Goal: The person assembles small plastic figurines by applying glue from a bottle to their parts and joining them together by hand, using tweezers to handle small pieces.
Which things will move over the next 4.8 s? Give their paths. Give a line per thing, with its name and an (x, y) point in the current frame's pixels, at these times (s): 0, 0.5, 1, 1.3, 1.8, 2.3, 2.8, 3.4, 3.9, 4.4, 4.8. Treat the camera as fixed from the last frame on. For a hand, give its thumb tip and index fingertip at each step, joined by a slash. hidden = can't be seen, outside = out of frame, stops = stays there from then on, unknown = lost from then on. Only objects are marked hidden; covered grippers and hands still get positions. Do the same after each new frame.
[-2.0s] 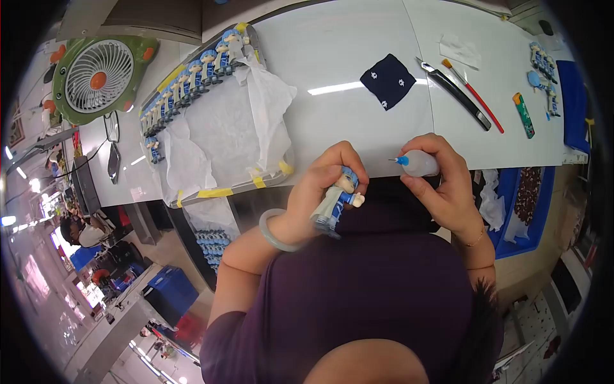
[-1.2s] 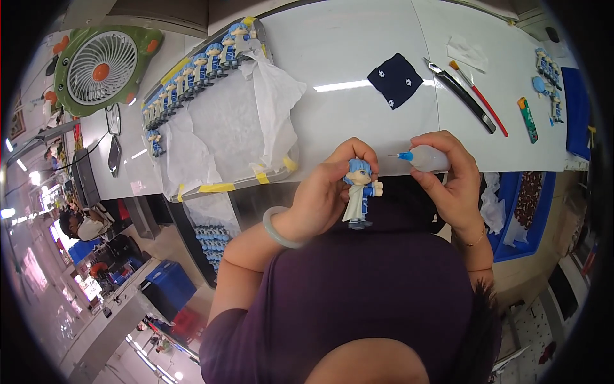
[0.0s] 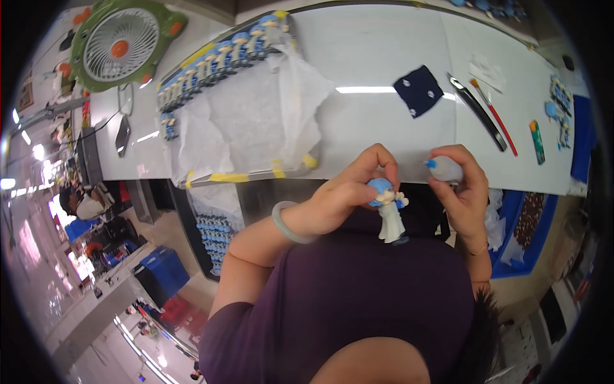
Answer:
blue-haired figurine with white cape: (389, 210) (389, 185) (387, 196) (377, 201) (370, 199) (379, 204) (380, 205) (381, 204) (380, 199) (371, 193) (238, 127)
clear glue bottle with blue needle tip: (444, 169) (426, 181) (427, 184) (429, 183) (437, 174) (452, 185) (450, 186) (453, 192) (459, 185) (485, 139) (486, 141)
left hand: (375, 198)/(394, 180) (375, 159)/(385, 151) (385, 194)/(391, 158) (374, 194)/(391, 171) (362, 184)/(382, 165) (368, 212)/(372, 166) (370, 213)/(366, 167) (372, 216)/(368, 169) (374, 203)/(378, 166) (362, 187)/(367, 167) (221, 121)/(216, 112)
right hand: (429, 182)/(432, 158) (404, 216)/(411, 173) (399, 229)/(406, 179) (407, 221)/(408, 179) (419, 194)/(424, 163) (455, 185)/(456, 164) (458, 190)/(453, 169) (461, 193)/(455, 176) (465, 184)/(465, 164) (475, 139)/(485, 128) (479, 145)/(501, 126)

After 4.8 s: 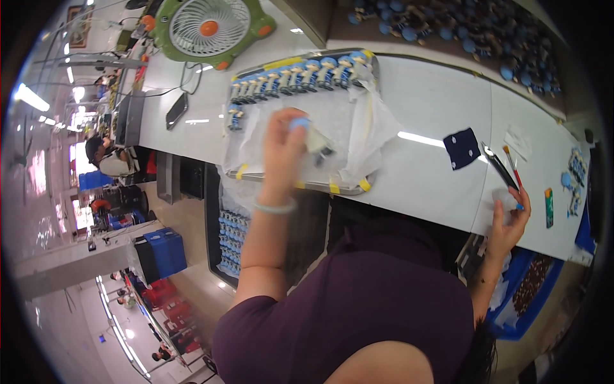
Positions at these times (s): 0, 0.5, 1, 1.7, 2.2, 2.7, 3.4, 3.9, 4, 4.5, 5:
blue-haired figurine with white cape: (312, 139) (250, 119) stops
blue-haired figurine with white cape: hidden hidden hidden hidden hidden (473, 50) (431, 238) (434, 233) (433, 233) (433, 214) (428, 231)
left hand: (304, 128)/(299, 120) (253, 111)/(242, 106) (250, 124)/(240, 122) (276, 81)/(264, 68) outside (462, 55)/(462, 33) (408, 264)/(438, 212) (418, 258)/(450, 207) (418, 258)/(451, 205) (428, 242)/(437, 181) (436, 199)/(434, 220)
right hand: (499, 203)/(520, 189) (501, 200)/(522, 187) (500, 200)/(520, 186) (490, 199)/(512, 183) (492, 198)/(507, 190) (497, 219)/(523, 216) (450, 244)/(442, 193) (443, 236)/(445, 193) (441, 234)/(444, 195) (428, 248)/(424, 213) (448, 272)/(447, 232)

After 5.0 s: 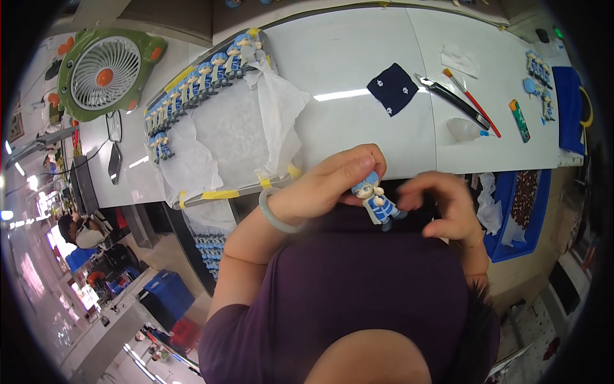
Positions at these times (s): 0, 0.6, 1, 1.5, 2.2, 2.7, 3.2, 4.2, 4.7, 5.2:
blue-haired figurine with white cape: (377, 202) (381, 194) (354, 227) (352, 232) (353, 237) (352, 236) (355, 227) (361, 237) (378, 219) (368, 218)
clear glue bottle with blue needle tip: (464, 130) (465, 131) (448, 158) (434, 191) (435, 211) (437, 217) (467, 167) (459, 160) (454, 160) (441, 168)
left hand: (373, 162)/(382, 185) (370, 168)/(378, 174) (360, 181)/(368, 207) (359, 183)/(366, 208) (360, 190)/(367, 213) (359, 186)/(367, 211) (349, 187)/(362, 211) (353, 199)/(368, 210) (346, 181)/(380, 207) (360, 185)/(388, 203)
right hand: (420, 236)/(405, 190) (462, 146)/(482, 115) (433, 172)/(433, 144) (438, 190)/(430, 175) (434, 214)/(428, 217) (437, 214)/(420, 230) (453, 172)/(465, 147) (438, 174)/(448, 143) (435, 173)/(442, 143) (424, 184)/(429, 152)

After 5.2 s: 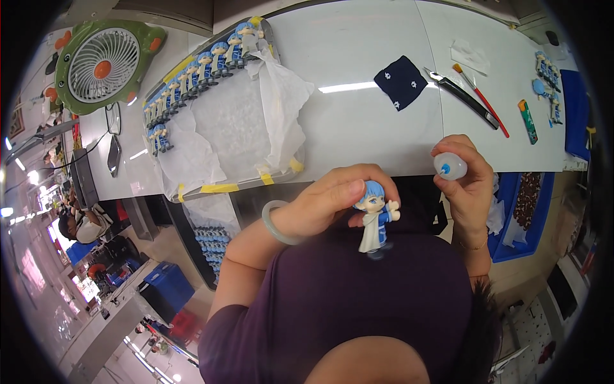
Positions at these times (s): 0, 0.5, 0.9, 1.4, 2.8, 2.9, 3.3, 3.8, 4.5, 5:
blue-haired figurine with white cape: (374, 218) (351, 210) (340, 200) (341, 199) (342, 198) (342, 198) (344, 196) (354, 199) (183, 126) (222, 165)
clear glue bottle with blue needle tip: (450, 166) (432, 174) (426, 172) (429, 170) (432, 186) (432, 186) (471, 164) (475, 128) (475, 125) (477, 122)
left hand: (367, 183)/(394, 202) (360, 187)/(379, 198) (355, 188)/(360, 199) (351, 176)/(363, 193) (356, 167)/(365, 185) (356, 171)/(365, 187) (340, 159)/(369, 180) (349, 166)/(374, 177) (174, 116)/(182, 115) (180, 163)/(219, 124)
right hand: (431, 183)/(437, 149) (418, 188)/(422, 156) (424, 178)/(424, 152) (435, 175)/(430, 151) (437, 192)/(425, 178) (437, 191)/(426, 178) (467, 169)/(474, 146) (462, 135)/(472, 113) (465, 130)/(472, 112) (466, 128)/(474, 111)

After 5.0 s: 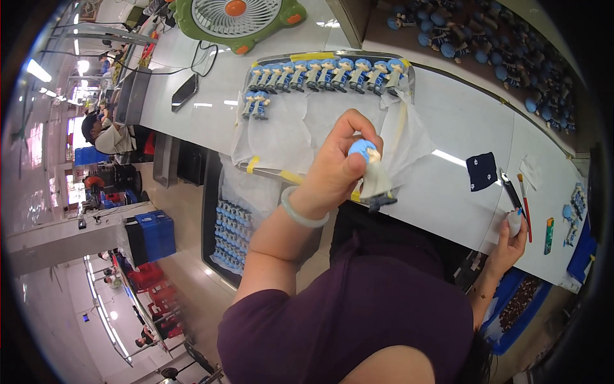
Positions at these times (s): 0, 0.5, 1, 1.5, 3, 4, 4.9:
blue-haired figurine with white cape: (372, 175) (373, 220) (380, 225) (425, 227) (440, 256) (447, 261) (442, 260)
black utility knife: (511, 192) (511, 192) (511, 192) (511, 192) (511, 192) (515, 192) (480, 264)
small white tissue: (531, 173) (531, 173) (531, 173) (531, 173) (458, 239) (551, 200) (551, 200)
left hand: (352, 155)/(372, 139) (331, 189)/(411, 206) (343, 194)/(416, 214) (407, 210)/(438, 207) (446, 241)/(455, 229) (447, 246)/(466, 240) (451, 245)/(458, 236)
right hand: (505, 223)/(516, 213) (505, 224)/(515, 213) (503, 224)/(514, 213) (502, 219)/(513, 210) (458, 264)/(462, 251) (513, 200)/(518, 187) (474, 266)/(485, 252)

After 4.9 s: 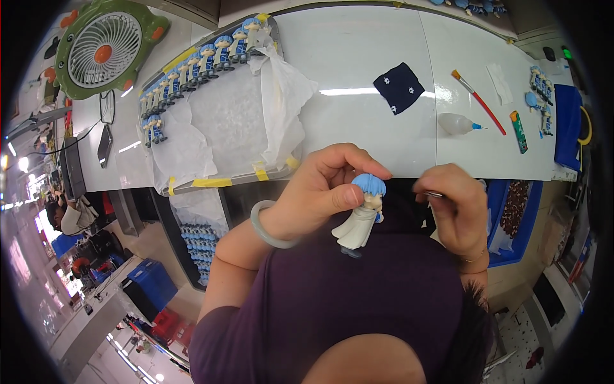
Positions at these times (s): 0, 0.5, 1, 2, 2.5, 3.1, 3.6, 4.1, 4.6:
blue-haired figurine with white cape: (361, 215) (362, 210) (359, 209) (361, 206) (355, 181) (349, 180) (361, 156) (355, 186) (346, 190)
black utility knife: (435, 195) (394, 199) (393, 195) (393, 193) (403, 183) (416, 154) (416, 133) stops
left hand: (356, 196)/(381, 175) (361, 209)/(380, 170) (361, 205)/(377, 169) (365, 197)/(379, 168) (351, 166)/(345, 141) (325, 159)/(340, 136) (355, 198)/(324, 155) (346, 240)/(375, 191) (356, 240)/(356, 185)
right hand: (423, 202)/(429, 182) (383, 208)/(409, 200) (379, 205)/(406, 195) (380, 201)/(407, 192) (366, 221)/(391, 186) (391, 156)/(386, 142) (382, 169)/(387, 127) (373, 186)/(351, 161) (395, 211)/(386, 158)

